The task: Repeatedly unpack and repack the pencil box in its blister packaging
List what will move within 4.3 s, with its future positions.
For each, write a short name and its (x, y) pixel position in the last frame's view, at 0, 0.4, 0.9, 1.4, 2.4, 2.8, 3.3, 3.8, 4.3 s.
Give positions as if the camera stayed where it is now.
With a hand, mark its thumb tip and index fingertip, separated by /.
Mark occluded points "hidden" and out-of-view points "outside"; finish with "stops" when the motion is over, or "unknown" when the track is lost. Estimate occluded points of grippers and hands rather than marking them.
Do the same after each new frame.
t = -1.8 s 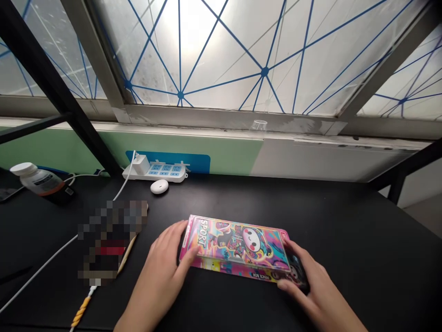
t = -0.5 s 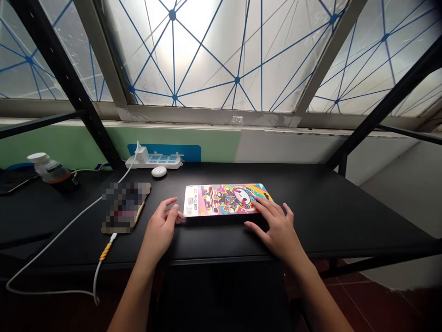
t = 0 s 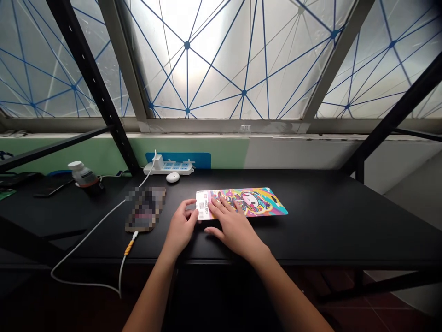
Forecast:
colorful green cartoon pencil box: hidden (217, 204) (222, 200) (225, 196) (225, 187) (229, 188) (229, 184) (235, 215) (241, 217)
printed cardboard backing card: (240, 203) (265, 205) (269, 206) (314, 203) (235, 218) stops
clear plastic blister tray: hidden (212, 205) (221, 200) (227, 196) (225, 183) (231, 183) (230, 180) stops
left hand: (200, 209)/(199, 202) (199, 205)/(202, 201) (235, 192)/(226, 182) (220, 187)/(212, 181) (221, 180)/(221, 178) (221, 184)/(221, 180) (220, 186)/(215, 176) (209, 223)/(220, 210) (213, 229)/(211, 199)
right hand: (206, 228)/(207, 203) (258, 220)/(252, 204) (244, 213)/(231, 197) (298, 204)/(277, 192) (229, 192)/(230, 192) (241, 189)/(240, 182) (248, 186)/(248, 182) (270, 226)/(258, 214) (270, 227)/(260, 203)

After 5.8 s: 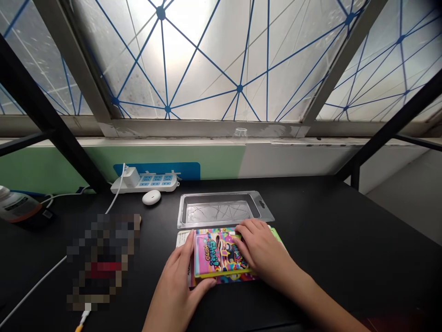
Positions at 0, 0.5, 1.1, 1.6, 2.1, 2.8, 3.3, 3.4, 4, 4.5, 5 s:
colorful green cartoon pencil box: (231, 254) (227, 256) (243, 259) (244, 255) (226, 203) (223, 206) (214, 204) (214, 209) (204, 219) (207, 220) (213, 223)
printed cardboard backing card: (228, 278) (228, 278) (228, 278) (228, 278) (228, 278) (231, 255) (242, 271) (249, 270) (278, 223) (293, 223) (284, 224)
clear plastic blister tray: (224, 208) (224, 208) (224, 208) (224, 208) (224, 208) (223, 206) (213, 207) (212, 211) (206, 223) (210, 224) (214, 227)
left hand: (204, 271)/(194, 232) (190, 263)/(200, 243) (185, 258)/(189, 238) (210, 284)/(195, 245) (203, 214)/(196, 196) (225, 205)/(214, 189) (217, 206)/(210, 191) (217, 209)/(210, 193) (229, 220)/(220, 198) (231, 225)/(226, 206) (242, 228)/(236, 207)
right hand: (236, 238)/(235, 236) (250, 255)/(250, 253) (286, 267)/(278, 241) (288, 269)/(287, 242) (252, 214)/(249, 198) (232, 279)/(221, 238) (236, 248)/(247, 245) (245, 238)/(254, 236) (252, 208)/(253, 211) (265, 208)/(267, 209) (258, 208)/(259, 210)

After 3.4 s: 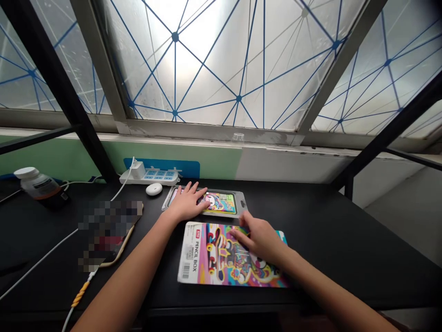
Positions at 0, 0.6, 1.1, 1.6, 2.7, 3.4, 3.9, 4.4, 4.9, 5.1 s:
colorful green cartoon pencil box: (209, 202) (199, 209) (201, 210) (206, 212) (203, 213) (215, 208) (224, 204) (222, 209) (224, 205) (225, 205)
printed cardboard backing card: (233, 255) (266, 218) (280, 220) (271, 220) (248, 218) (233, 213) (228, 212) (226, 225) (227, 188) (226, 190)
clear plastic blister tray: (206, 202) (199, 210) (202, 211) (205, 213) (198, 214) (213, 207) (224, 201) (222, 210) (225, 205) (226, 206)
left hand: (211, 202)/(207, 188) (220, 211)/(214, 192) (221, 215)/(219, 200) (230, 217)/(228, 200) (189, 176)/(201, 186) (213, 198)/(208, 193) (221, 210)/(212, 204) (217, 220)/(215, 194) (218, 202)/(213, 180) (214, 204)/(206, 191)
right hand: (232, 226)/(241, 226) (242, 203)/(245, 207) (255, 205)/(258, 207) (248, 204)/(250, 206) (231, 213)/(231, 199) (241, 208)/(248, 202) (242, 211)/(239, 208) (230, 214)/(228, 196) (238, 202)/(244, 190) (240, 205)/(248, 192)

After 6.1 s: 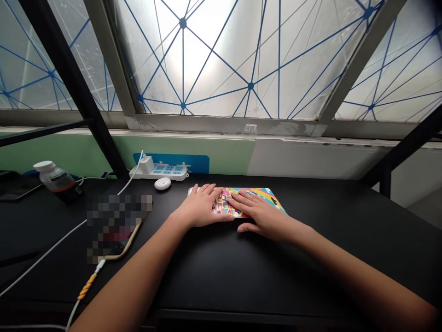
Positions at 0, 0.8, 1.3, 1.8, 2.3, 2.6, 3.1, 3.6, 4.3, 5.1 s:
colorful green cartoon pencil box: hidden (193, 197) (215, 197) (222, 198) (225, 199) (225, 199) (238, 219) (236, 243) (238, 240) (236, 238)
printed cardboard backing card: (236, 203) (267, 207) (335, 244) (234, 254) (236, 245) stops
clear plastic blister tray: hidden (190, 200) (215, 198) (222, 198) stops
left hand: (235, 218)/(225, 190) (235, 204)/(225, 187) (219, 197)/(213, 183) (224, 199)/(223, 190) (219, 193)/(216, 193) (218, 191)/(213, 188) (216, 224)/(219, 211) (204, 256)/(197, 218) (204, 247)/(194, 224) (199, 240)/(193, 215)
right hand: (237, 233)/(228, 201) (237, 217)/(225, 200) (300, 230)/(275, 209) (196, 258)/(189, 239) (237, 203)/(236, 191) (236, 204)/(238, 190) (270, 225)/(260, 214) (266, 265)/(260, 233) (283, 239)/(271, 228) (269, 219)/(282, 237)

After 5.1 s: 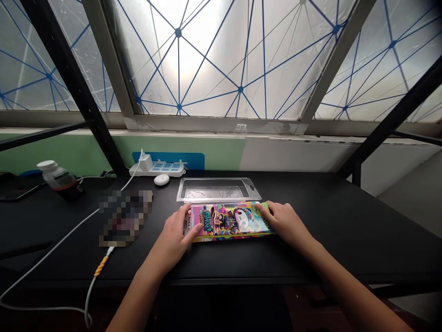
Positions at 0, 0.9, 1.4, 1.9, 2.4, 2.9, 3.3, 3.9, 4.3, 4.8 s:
colorful green cartoon pencil box: (229, 221) (222, 219) (228, 228) (230, 222) (228, 191) (218, 188) (217, 186) (211, 186) (206, 196) (207, 197)
printed cardboard backing card: (224, 239) (224, 239) (224, 239) (224, 239) (224, 239) (224, 239) (225, 214) (235, 227) (271, 202) (276, 203)
clear plastic blister tray: (218, 190) (218, 190) (218, 190) (218, 190) (218, 190) (218, 190) (217, 186) (210, 186) (204, 195) (206, 197)
right hand: (256, 204)/(268, 219) (223, 203)/(224, 204) (262, 264)/(252, 226) (265, 227)/(263, 208) (260, 205)/(258, 189) (239, 198)/(237, 187) (226, 230)/(220, 210) (235, 204)/(240, 210) (263, 190)/(270, 196) (254, 192)/(255, 196)

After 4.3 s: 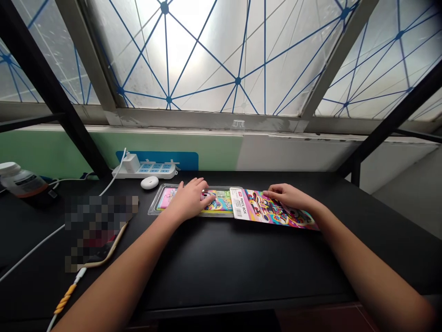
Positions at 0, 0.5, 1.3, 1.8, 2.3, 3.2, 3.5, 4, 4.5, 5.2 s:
colorful green cartoon pencil box: (199, 201) (201, 202) (201, 203) (217, 210) (218, 211) hidden hidden (227, 200) (225, 199) (230, 201)
printed cardboard backing card: (273, 208) (278, 211) (279, 209) (273, 214) (278, 215) (236, 211) (235, 202) (233, 215) (230, 218) (231, 193)
clear plastic blister tray: (197, 201) (199, 203) (200, 203) (212, 209) (214, 212) hidden hidden (226, 197) (225, 200) (230, 203)
left hand: (213, 192)/(208, 190) (216, 199)/(215, 188) (218, 199)/(216, 189) (224, 182)/(227, 183) (196, 168)/(200, 176) (215, 194)/(210, 193) (220, 189)/(210, 186) (228, 209)/(219, 196) (225, 213)/(221, 186) (220, 207)/(217, 197)
right hand: (262, 193)/(270, 200) (253, 196)/(254, 200) (258, 193)/(259, 195) (251, 197)/(253, 199) (261, 209)/(258, 197) (228, 201)/(232, 196) (247, 198)/(257, 189) (246, 211)/(228, 195) (234, 204)/(231, 182) (239, 208)/(236, 199)

